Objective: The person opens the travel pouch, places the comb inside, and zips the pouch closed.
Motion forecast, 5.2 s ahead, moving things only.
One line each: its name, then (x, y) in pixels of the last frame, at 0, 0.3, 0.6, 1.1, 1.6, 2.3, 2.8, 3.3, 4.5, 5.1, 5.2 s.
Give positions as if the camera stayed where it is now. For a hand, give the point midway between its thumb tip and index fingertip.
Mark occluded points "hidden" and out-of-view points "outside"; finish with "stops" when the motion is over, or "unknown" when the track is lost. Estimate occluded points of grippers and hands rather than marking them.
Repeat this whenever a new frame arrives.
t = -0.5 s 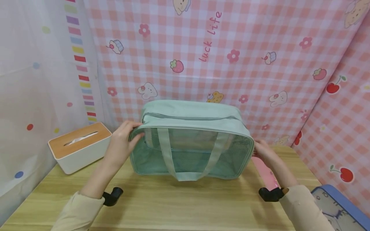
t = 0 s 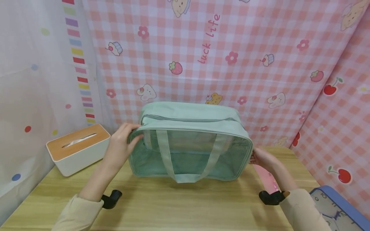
right hand: (241, 148) (242, 150) (241, 152) (249, 146) (249, 141) (252, 137) (253, 129) (250, 124) (238, 117) (229, 116) (226, 116)

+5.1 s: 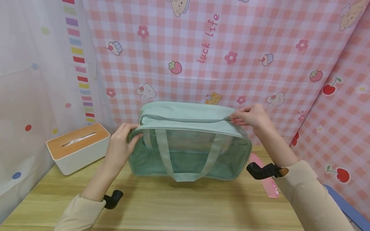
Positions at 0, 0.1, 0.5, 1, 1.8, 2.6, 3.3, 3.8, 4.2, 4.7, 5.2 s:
right hand: (228, 116) (225, 116) (219, 115) (212, 115) (198, 116) (187, 117) (176, 117) (167, 116) (164, 114) (160, 114) (157, 113)

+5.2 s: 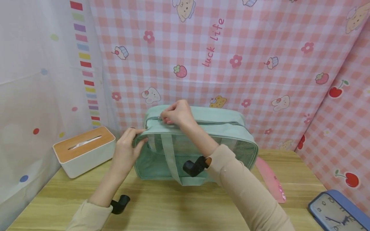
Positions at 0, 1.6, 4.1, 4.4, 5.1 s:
pink comb: (271, 179) (271, 179) hidden hidden (225, 119)
left hand: (148, 135) (165, 126) unknown
right hand: (162, 117) (218, 113) unknown

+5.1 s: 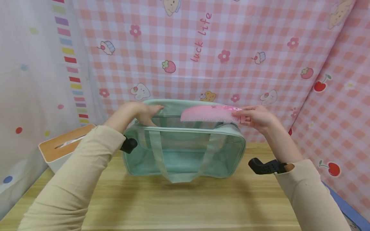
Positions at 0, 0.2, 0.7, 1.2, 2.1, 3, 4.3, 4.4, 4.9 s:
pink comb: (213, 114) (202, 120) (188, 126) (181, 157) stops
right hand: (230, 112) (218, 115) (207, 115) (213, 116) (189, 114) (139, 117) (139, 124) (141, 122) (146, 115)

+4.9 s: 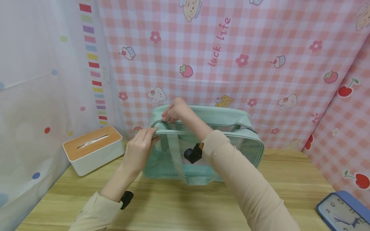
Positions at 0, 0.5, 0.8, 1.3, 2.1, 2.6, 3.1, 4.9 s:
right hand: (163, 118) (171, 119) (165, 116) (175, 111) (184, 113) (194, 112) (212, 112) (243, 111)

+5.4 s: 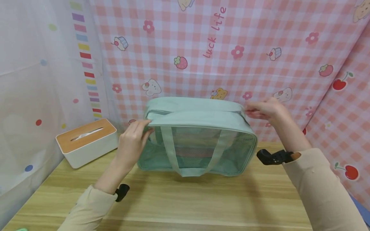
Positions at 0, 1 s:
right hand: (241, 107) (254, 123)

